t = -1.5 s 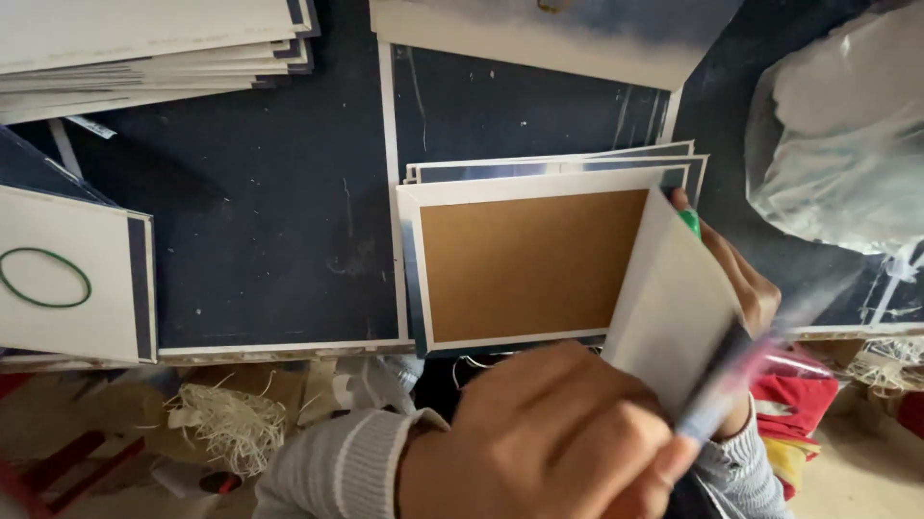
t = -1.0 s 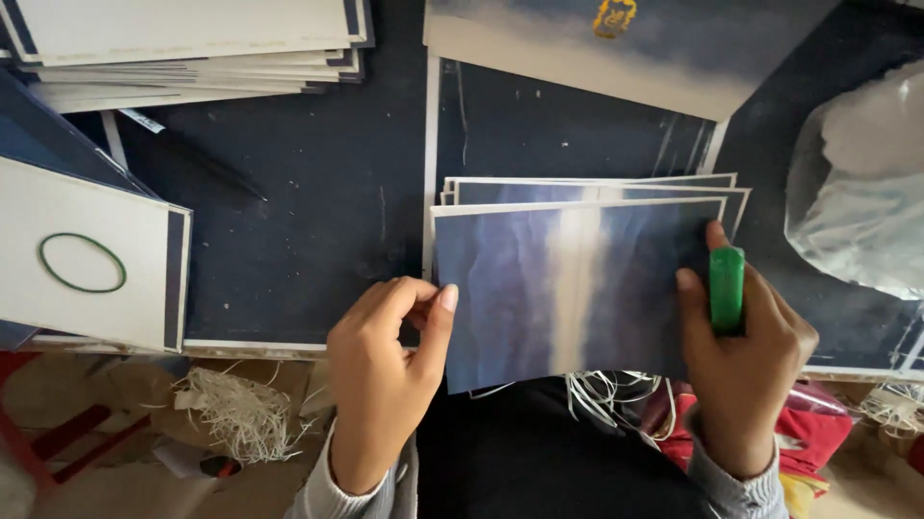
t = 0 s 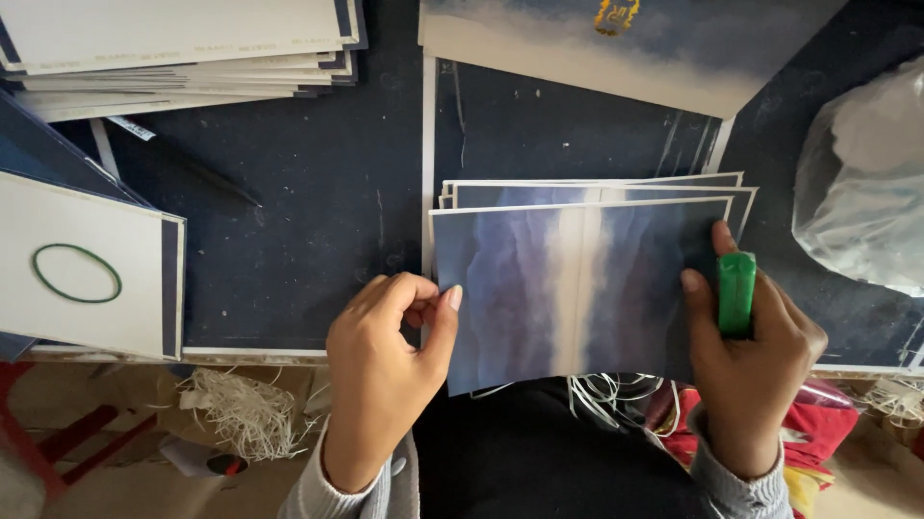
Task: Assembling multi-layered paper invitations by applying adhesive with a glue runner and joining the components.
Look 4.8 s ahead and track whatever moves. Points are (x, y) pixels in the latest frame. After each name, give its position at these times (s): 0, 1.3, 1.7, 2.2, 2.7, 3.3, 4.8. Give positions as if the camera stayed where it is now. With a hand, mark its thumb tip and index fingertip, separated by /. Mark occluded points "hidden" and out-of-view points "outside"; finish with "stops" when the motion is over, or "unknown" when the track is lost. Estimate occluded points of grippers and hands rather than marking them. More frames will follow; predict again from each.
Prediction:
green utility cutter: (736, 296) (721, 292) (774, 326) (761, 318) (715, 194) (459, 213) (501, 313)
blue gatefold invitation card: (577, 296) (572, 291) (565, 283) (546, 265) (573, 299) (569, 320) (588, 293)
left hand: (453, 293)/(437, 318) (449, 287)/(434, 303) (445, 279)/(433, 299) (443, 279)/(431, 305) (458, 291)/(415, 319) (471, 377)/(425, 371) (464, 346)/(431, 344)
right hand: (693, 269)/(721, 234) (691, 294)/(728, 237) (690, 343)/(702, 329) (701, 344)/(773, 325) (738, 190)/(733, 172) (459, 217)/(407, 205) (533, 346)/(526, 314)

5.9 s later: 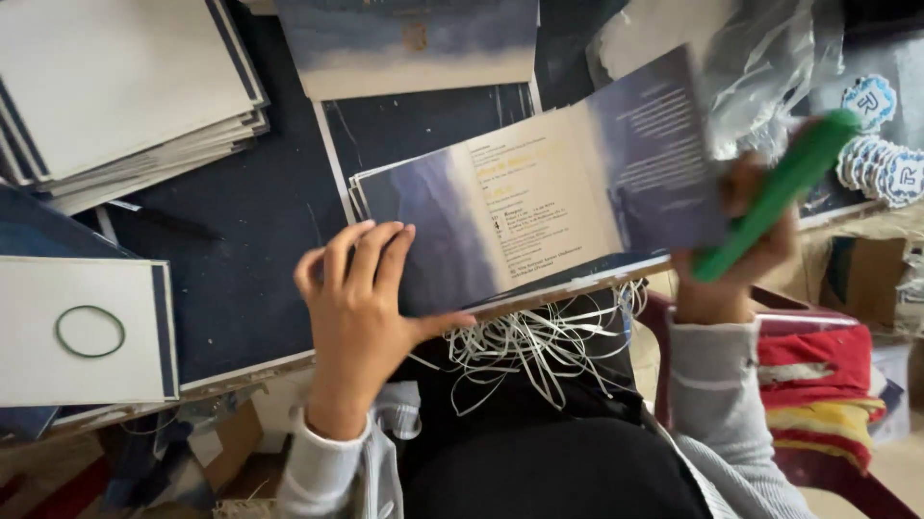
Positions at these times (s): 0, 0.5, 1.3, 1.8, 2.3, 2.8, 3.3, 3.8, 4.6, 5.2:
green utility cutter: (772, 199) (511, 254) (630, 303) (506, 219) (602, 209) (698, 230) (457, 373) (479, 399) (486, 416) (603, 392)
blue gatefold invitation card: (498, 216) (480, 226) hidden hidden hidden hidden hidden hidden hidden hidden
blue cover board with brown back: (411, 36) (449, 121) (489, 211) stops
blue gatefold invitation card: (123, 79) (123, 79) (123, 79) (127, 85) (34, 124) outside (483, 180) (533, 193) (512, 199) (581, 285)
right hand: (770, 208)/(792, 145) (516, 250)/(476, 212) (631, 320)/(624, 264) (526, 236)/(502, 200) (607, 224)/(598, 191) (603, 231)/(637, 182) (441, 310)/(442, 314) (459, 331)/(462, 328) (460, 354)/(468, 332) (489, 443)/(525, 421)

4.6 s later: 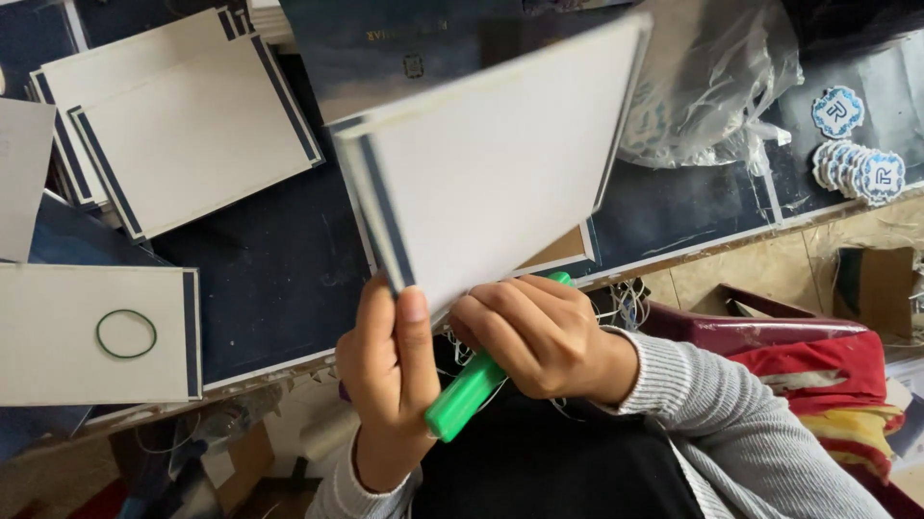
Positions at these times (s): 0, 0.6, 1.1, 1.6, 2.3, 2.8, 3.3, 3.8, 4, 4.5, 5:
green utility cutter: (479, 378) (580, 345) (725, 271) (616, 376) (607, 276) (621, 375) (702, 239) (713, 222) (636, 243) (579, 212) (580, 204)
blue gatefold invitation card: (491, 173) (548, 243) (310, 295) (351, 332) (412, 387) (491, 395) (578, 325) (492, 156) (484, 197) (466, 174) (468, 168)
left hand: (407, 300)/(419, 278) (473, 394)/(486, 266) (205, 285)/(180, 271) unknown
right hand: (456, 322)/(463, 305) (480, 394)/(512, 374) (632, 288)/(666, 284) (611, 406)/(597, 386) (542, 326)/(547, 286) (600, 339)/(583, 246) (784, 316)/(732, 320) (623, 199)/(667, 140) (587, 225)/(615, 171) (555, 192)/(558, 156) (555, 186)/(560, 153)

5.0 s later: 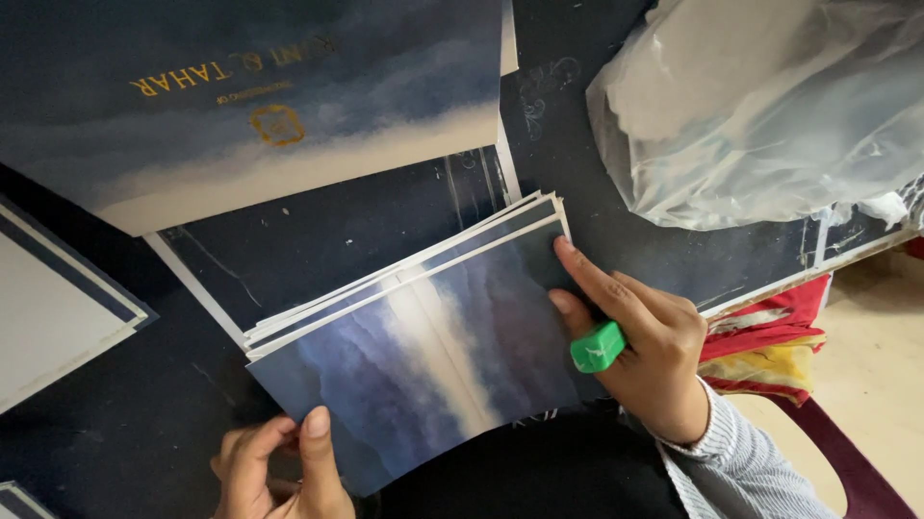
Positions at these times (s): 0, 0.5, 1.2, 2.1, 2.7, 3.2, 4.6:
green utility cutter: (598, 347) (603, 340) (626, 313) (600, 315) (592, 303) (677, 298) (532, 190)
blue gatefold invitation card: (433, 360) (436, 359) (443, 368) (441, 363) (442, 372) (436, 348) (447, 382)
left hand: (322, 411)/(303, 428) (325, 400)/(305, 421) (332, 395)/(316, 429) (332, 391)/(311, 410) (326, 385)/(313, 408) (319, 371)/(304, 409) (333, 382)/(309, 434)
right hand: (556, 290)/(567, 250) (562, 288)/(569, 247) (568, 277)/(583, 237) (561, 285)/(571, 242) (558, 280)/(565, 240) (588, 333)/(595, 275) (561, 190)/(532, 183)

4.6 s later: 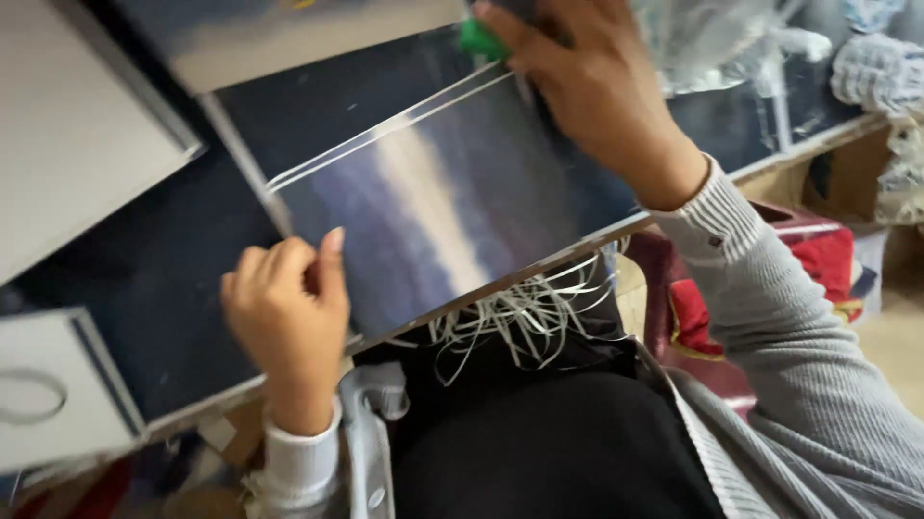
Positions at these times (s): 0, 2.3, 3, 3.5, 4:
green utility cutter: (487, 40) (340, 171) (749, 212) (401, 235) (456, 234)
blue gatefold invitation card: (426, 209) (419, 223) (467, 207) (413, 229) (413, 229)
blue cover board with brown back: (310, 32) (310, 32) (310, 32) outside outside
left hand: (337, 238)/(315, 285) (362, 316)/(301, 305) (458, 346)/(361, 257) unknown
right hand: (513, 47)/(482, 23) (385, 203)/(361, 177) (781, 190)/(783, 185) (423, 252)/(384, 206) (479, 264)/(455, 203)

